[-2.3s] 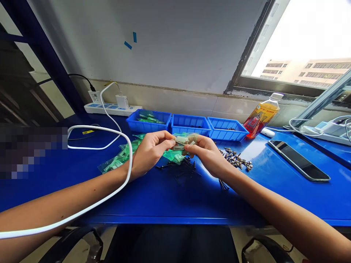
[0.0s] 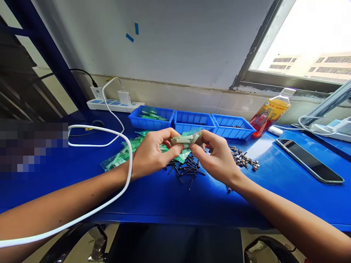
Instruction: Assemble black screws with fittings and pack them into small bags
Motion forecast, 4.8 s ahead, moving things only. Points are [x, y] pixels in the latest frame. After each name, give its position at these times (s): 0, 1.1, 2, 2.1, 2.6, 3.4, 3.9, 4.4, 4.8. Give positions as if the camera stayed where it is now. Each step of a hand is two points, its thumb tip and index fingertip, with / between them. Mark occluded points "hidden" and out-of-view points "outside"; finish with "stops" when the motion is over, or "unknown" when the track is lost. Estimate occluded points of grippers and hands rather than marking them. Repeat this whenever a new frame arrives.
small green plastic bag of fittings: [186, 140] [187, 138] [188, 139] [189, 139] [190, 144] [190, 146] [189, 146] [190, 142] [196, 133]
left hand: [186, 145]/[183, 148] [191, 147]/[184, 151] [188, 146]/[187, 145] [186, 142]/[186, 141] [183, 141]/[182, 141] [183, 141]/[182, 141] [182, 140]/[181, 142] [181, 140]/[181, 140] [183, 142]/[185, 136]
right hand: [192, 147]/[198, 151] [189, 142]/[194, 134] [188, 142]/[191, 137] [190, 141]/[191, 138] [190, 137]/[188, 140] [190, 138]/[188, 142] [190, 137]/[189, 142] [193, 132]/[192, 138] [201, 125]/[201, 130]

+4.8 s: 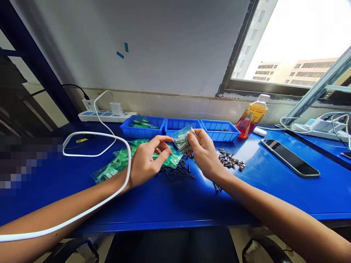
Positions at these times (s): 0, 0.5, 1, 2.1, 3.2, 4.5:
small green plastic bag of fittings: [183, 140] [183, 141] [184, 142] [179, 145] [175, 150] [175, 149]
left hand: [171, 149]/[173, 142] [174, 151]/[172, 141] [173, 151]/[169, 140] [170, 145]/[166, 141] [165, 143]/[164, 145] [169, 141]/[166, 149]
right hand: [186, 131]/[188, 136] [182, 139]/[185, 131] [183, 140]/[186, 133] [181, 141]/[185, 136] [176, 146]/[184, 142] [177, 148]/[178, 143]

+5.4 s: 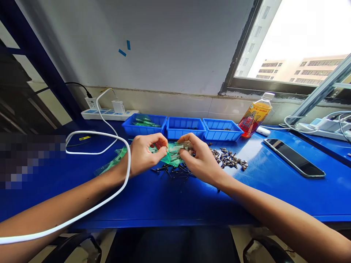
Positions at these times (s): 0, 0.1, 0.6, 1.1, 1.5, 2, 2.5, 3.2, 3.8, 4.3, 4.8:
small green plastic bag of fittings: [177, 151] [177, 151] [184, 147] [179, 150] [179, 151] [181, 155] [182, 161] [182, 166] [182, 167] [183, 166] [188, 157]
left hand: [166, 147]/[166, 150] [165, 148]/[166, 151] [164, 137]/[164, 140] [171, 146]/[167, 146] [171, 147]/[162, 146] [173, 152]/[166, 150] [172, 151]/[169, 148] [172, 154]/[168, 154] [169, 155]/[167, 156] [169, 157]/[165, 163] [172, 157]/[175, 158]
right hand: [183, 152]/[178, 146] [183, 152]/[177, 147] [189, 145]/[185, 141] [186, 149]/[181, 144] [185, 149]/[181, 144] [174, 152]/[175, 155] [180, 149]/[179, 154] [177, 153]/[177, 160] [176, 156]/[177, 162] [176, 155]/[176, 160] [183, 147]/[184, 153]

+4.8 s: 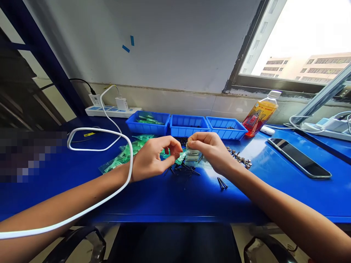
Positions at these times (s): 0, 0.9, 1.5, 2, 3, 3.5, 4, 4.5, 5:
small green plastic bag of fittings: [192, 155] [185, 154] [185, 155] [185, 157] [182, 167] [182, 164] [181, 154] [181, 154] [180, 160]
left hand: [177, 154]/[180, 155] [178, 149]/[178, 146] [178, 150]/[185, 144] [177, 150]/[181, 148] [168, 146]/[170, 150] [178, 148]/[174, 151] [178, 146]/[182, 141] [177, 147]/[180, 142] [178, 146]/[178, 147]
right hand: [188, 144]/[188, 150] [184, 146]/[182, 149] [183, 147]/[186, 148] [182, 150]/[184, 152] [180, 157]/[181, 157] [183, 151]/[176, 149] [183, 144]/[183, 140] [186, 143]/[184, 148] [183, 147]/[181, 152]

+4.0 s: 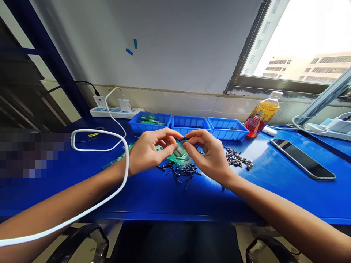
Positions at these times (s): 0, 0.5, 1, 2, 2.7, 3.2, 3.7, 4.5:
small green plastic bag of fittings: [182, 154] [182, 154] [181, 160] [180, 151] [174, 151] [148, 101] hidden hidden
left hand: [179, 146]/[182, 142] [178, 147]/[181, 142] [179, 147]/[179, 148] [180, 147]/[182, 150] [175, 155]/[179, 151] [145, 99]/[147, 100] unknown
right hand: [184, 145]/[184, 140] [187, 144]/[185, 148] [184, 148]/[182, 152] [186, 145]/[186, 149] [179, 150]/[178, 154] [183, 143]/[180, 143] [185, 142]/[184, 147] [196, 139]/[193, 144]

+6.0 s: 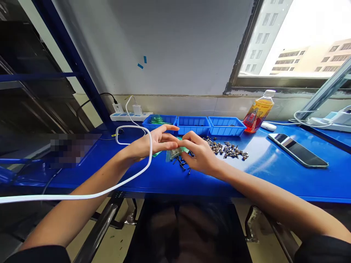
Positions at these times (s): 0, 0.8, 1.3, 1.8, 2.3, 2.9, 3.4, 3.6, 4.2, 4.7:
small green plastic bag of fittings: [175, 151] [182, 139] [182, 139] [184, 143] [185, 144] [184, 143] [184, 145] [182, 145] hidden hidden
small green plastic bag of fittings: [169, 150] [160, 122] [160, 139] hidden hidden hidden hidden hidden hidden hidden
bunch of green plastic bags: [155, 142] [155, 142] [155, 142] [155, 142] [157, 141] [159, 140] [161, 130] [168, 139] [177, 142] [174, 143]
left hand: [177, 143]/[177, 131] [154, 117]/[155, 122] [162, 137]/[160, 138] [147, 147]/[150, 136] [151, 155]/[154, 143] [157, 143]/[163, 138] [161, 128]/[161, 126] [172, 132]/[170, 133] [164, 128]/[166, 129] [160, 146]/[163, 136]
right hand: [178, 150]/[172, 145] [181, 140]/[187, 144] [184, 140]/[186, 138] [186, 143]/[186, 143] [185, 144]/[185, 143] [184, 145]/[184, 143] [185, 145]/[183, 143] [189, 141]/[186, 140] [192, 135]/[192, 134] [182, 153]/[180, 157]

